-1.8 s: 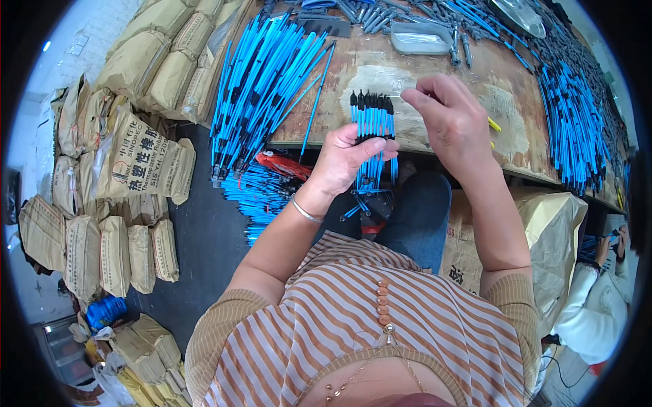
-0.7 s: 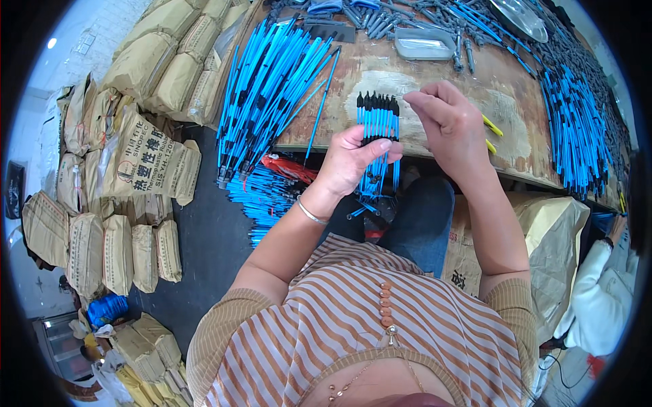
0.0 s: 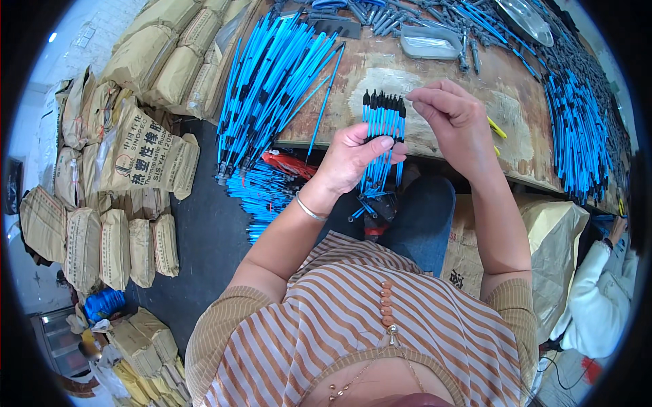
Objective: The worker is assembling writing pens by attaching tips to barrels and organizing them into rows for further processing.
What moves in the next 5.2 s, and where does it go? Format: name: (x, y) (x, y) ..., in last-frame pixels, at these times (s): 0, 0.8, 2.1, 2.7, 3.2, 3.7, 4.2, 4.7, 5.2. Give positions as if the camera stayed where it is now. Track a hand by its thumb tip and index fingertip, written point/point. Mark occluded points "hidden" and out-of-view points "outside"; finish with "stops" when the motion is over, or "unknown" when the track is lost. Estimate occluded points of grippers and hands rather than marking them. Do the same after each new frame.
bundle of blue rods with black tips: (382, 140) (384, 140) (381, 144) (381, 147) (382, 146) (382, 149) (383, 157) (385, 165) (387, 162)
thin metal wire: (401, 98) hidden hidden hidden hidden hidden hidden (402, 156) (388, 149)
left hand: (389, 141)/(396, 133) (392, 142)/(399, 135) (383, 132)/(396, 135) (381, 132)/(394, 136) (385, 136)/(395, 136) (390, 143)/(397, 140) (393, 160)/(401, 150) (393, 170)/(404, 161) (395, 169)/(405, 158)
right hand: (421, 106)/(411, 99) (422, 107)/(410, 99) (421, 112)/(399, 97) (417, 113)/(397, 100) (422, 117)/(399, 102) (419, 117)/(401, 103) (451, 47)/(448, 30) (437, 41)/(436, 39) (453, 140)/(445, 132)

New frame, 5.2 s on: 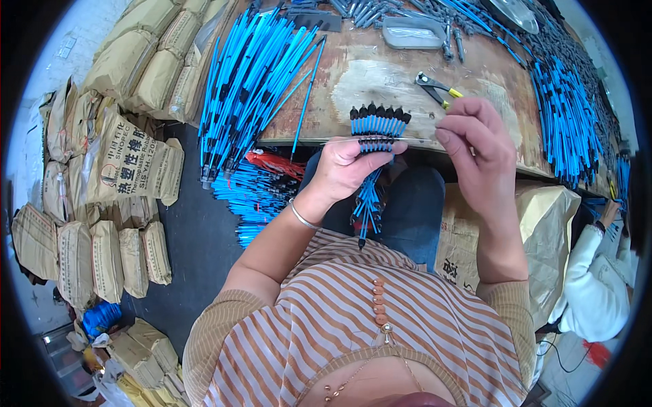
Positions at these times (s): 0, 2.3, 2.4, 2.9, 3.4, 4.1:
right hand: (442, 129)/(433, 122) (428, 123)/(415, 108) (426, 124)/(414, 108) (423, 121)/(408, 102) (418, 127)/(397, 107) (409, 129)/(389, 106)

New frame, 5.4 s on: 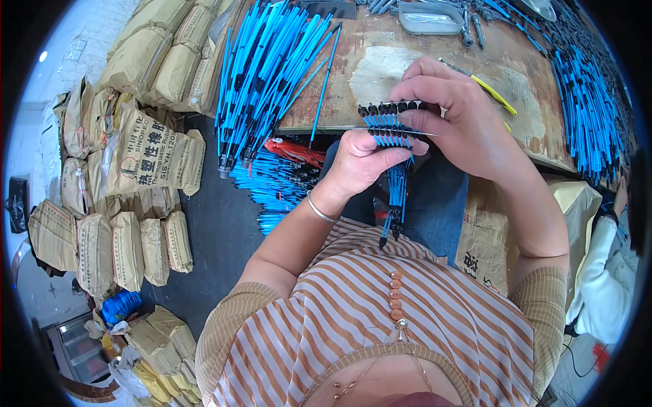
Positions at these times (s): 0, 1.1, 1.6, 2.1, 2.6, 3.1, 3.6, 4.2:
bundle of blue rods with black tips: (392, 150) (394, 145) (393, 137) (395, 131) (390, 82) (387, 186) (389, 172) (399, 163)
thin metal wire: (390, 129) (386, 121) (393, 110) (384, 96) (386, 142) (385, 188) (382, 239) (399, 209)
thin metal wire: hidden hidden (423, 92) (409, 135) (393, 181) (376, 222) (401, 201) (419, 168)
left hand: (407, 156)/(416, 143) (402, 148)/(410, 135) (405, 141)/(413, 128) (410, 137)/(418, 118) (403, 71)/(408, 52) (392, 203)/(409, 190) (391, 198)/(405, 186) (407, 190)/(425, 188)
right hand: (414, 120)/(401, 106) (407, 111)/(390, 96) (445, 98)/(438, 75) (428, 103)/(425, 96) (529, 89)/(520, 69) (470, 58)/(471, 57) (434, 14)/(435, 14) (438, 14)/(440, 13)

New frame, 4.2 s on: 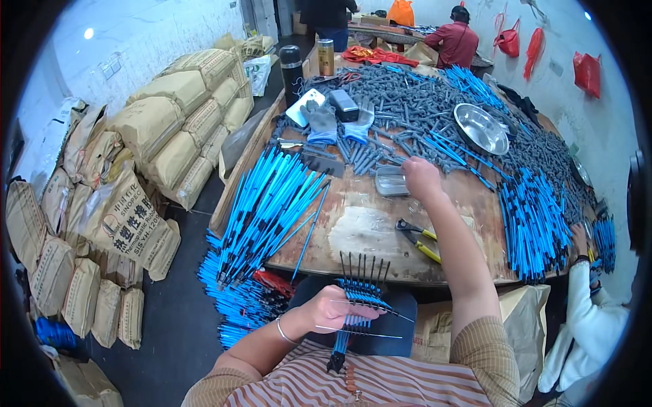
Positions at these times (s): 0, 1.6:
thin metal wire: (358, 333) (355, 354)
thin metal wire: (374, 305) (373, 325)
right hand: (406, 174)/(407, 173) (417, 273)/(412, 266)

